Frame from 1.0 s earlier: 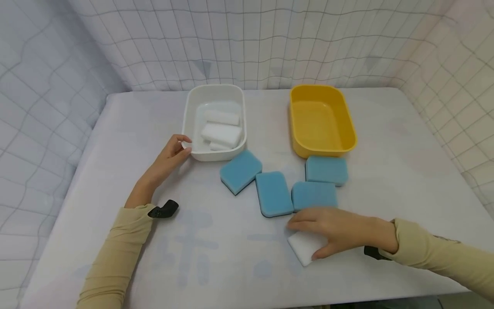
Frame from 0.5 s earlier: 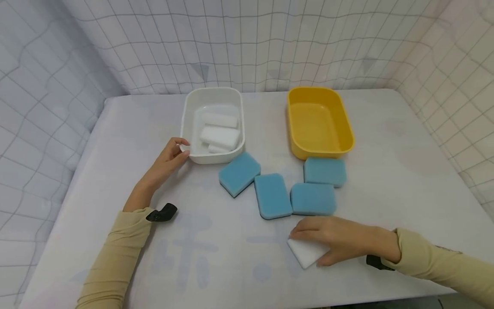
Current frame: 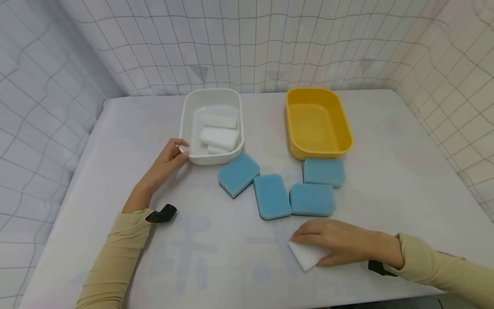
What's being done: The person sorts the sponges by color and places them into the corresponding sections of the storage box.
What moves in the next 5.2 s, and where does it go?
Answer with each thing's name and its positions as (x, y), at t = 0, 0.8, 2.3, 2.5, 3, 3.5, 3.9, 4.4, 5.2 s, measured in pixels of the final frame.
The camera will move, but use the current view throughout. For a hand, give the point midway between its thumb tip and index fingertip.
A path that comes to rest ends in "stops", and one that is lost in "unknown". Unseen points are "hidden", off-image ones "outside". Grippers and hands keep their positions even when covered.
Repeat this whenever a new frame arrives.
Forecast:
white sponge: (309, 251) (304, 240) (271, 165) (265, 158) (245, 143) (227, 134) (213, 134) stops
right hand: (295, 252) (292, 240) (258, 168) (251, 160) (231, 146) (214, 136) (201, 134) (196, 135) (204, 133)

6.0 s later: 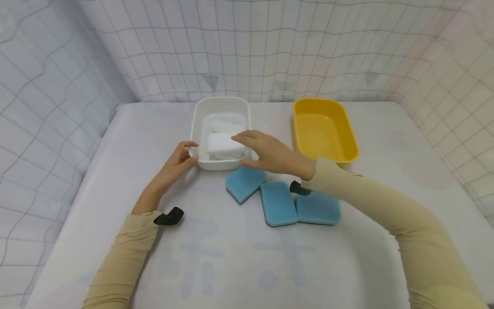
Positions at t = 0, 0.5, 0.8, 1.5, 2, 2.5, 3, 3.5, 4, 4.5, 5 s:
left hand: (191, 150) (185, 142) (186, 139) (211, 157) (217, 168) (220, 175) (223, 180) (230, 186) (234, 186) (231, 185) (232, 181)
right hand: (229, 151) (254, 156) (282, 157) (331, 148) (348, 144) (348, 147) (346, 149) (344, 149) stops

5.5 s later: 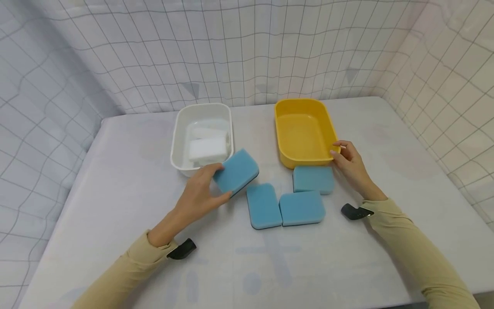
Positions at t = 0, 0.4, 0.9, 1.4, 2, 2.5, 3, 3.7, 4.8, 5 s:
blue sponge: (236, 173) (243, 163) (256, 156) (271, 149) (286, 141) (293, 136) (307, 136) (308, 139) (303, 143) (303, 143)
left hand: (219, 179) (226, 169) (239, 161) (254, 152) (270, 143) (278, 138) (291, 137) (295, 139) (293, 137) (288, 135)

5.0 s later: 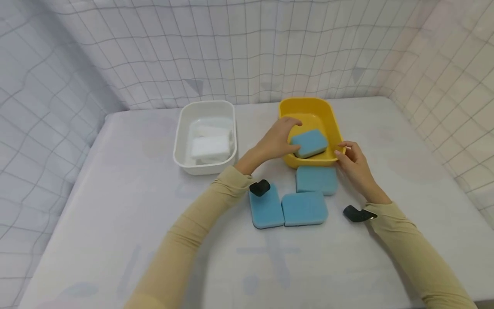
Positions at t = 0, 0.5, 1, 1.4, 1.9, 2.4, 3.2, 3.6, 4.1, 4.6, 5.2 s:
left hand: (293, 136) (281, 133) (272, 142) (266, 152) (262, 169) (259, 186) (256, 200) (256, 206) (256, 213) stops

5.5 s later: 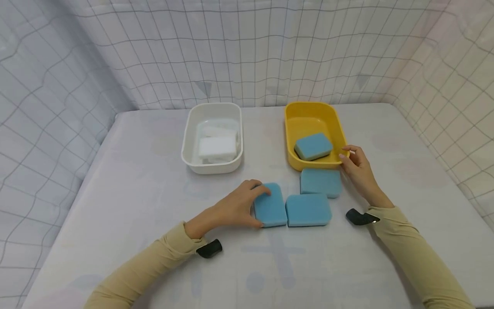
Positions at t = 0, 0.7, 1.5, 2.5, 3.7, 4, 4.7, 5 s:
blue sponge: (269, 204) (270, 184) (280, 170) (291, 155) (301, 138) (302, 136) (307, 133) (307, 133)
left hand: (260, 210) (260, 191) (268, 175) (280, 160) (291, 142) (292, 139) (296, 135) (297, 134)

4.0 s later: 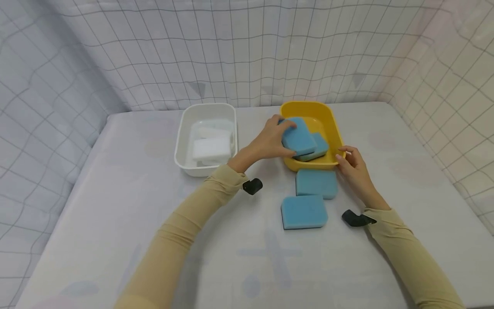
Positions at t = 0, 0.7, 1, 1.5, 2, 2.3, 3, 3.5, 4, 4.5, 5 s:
left hand: (288, 140) (292, 136) (292, 135) (295, 133) (289, 128) (290, 128) (292, 134) (290, 145) (289, 158) (287, 173) (285, 180)

